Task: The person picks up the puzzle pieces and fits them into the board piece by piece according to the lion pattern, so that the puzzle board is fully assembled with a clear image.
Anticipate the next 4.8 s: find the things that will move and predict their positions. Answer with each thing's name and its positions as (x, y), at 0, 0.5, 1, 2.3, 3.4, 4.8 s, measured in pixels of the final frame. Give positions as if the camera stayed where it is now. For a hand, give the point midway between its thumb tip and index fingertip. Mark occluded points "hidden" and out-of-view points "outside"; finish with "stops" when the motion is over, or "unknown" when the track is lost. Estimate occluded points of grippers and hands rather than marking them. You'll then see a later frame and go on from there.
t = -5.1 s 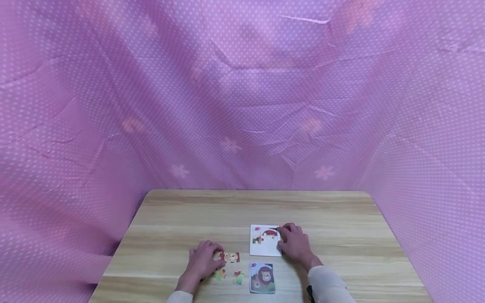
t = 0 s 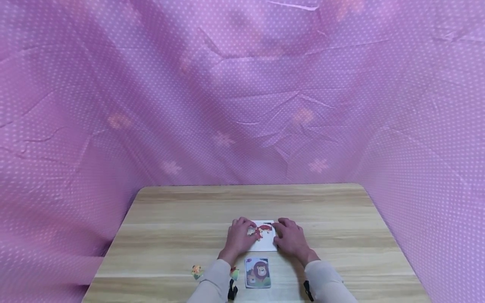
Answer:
lion face puzzle piece: (233, 255) (233, 255) (233, 255) (233, 255) (230, 255) (254, 238)
left hand: (255, 230) (257, 229) (257, 230) (233, 247) (226, 255) (249, 235)

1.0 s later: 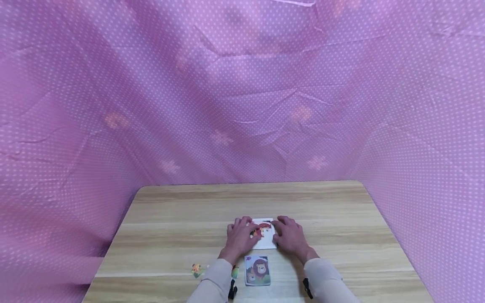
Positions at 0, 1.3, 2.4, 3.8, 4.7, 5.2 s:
lion face puzzle piece: (233, 255) (233, 255) (231, 255) (254, 237) (269, 238) (271, 237)
left hand: (256, 229) (233, 247) (226, 255) (249, 235) (263, 235) (265, 234)

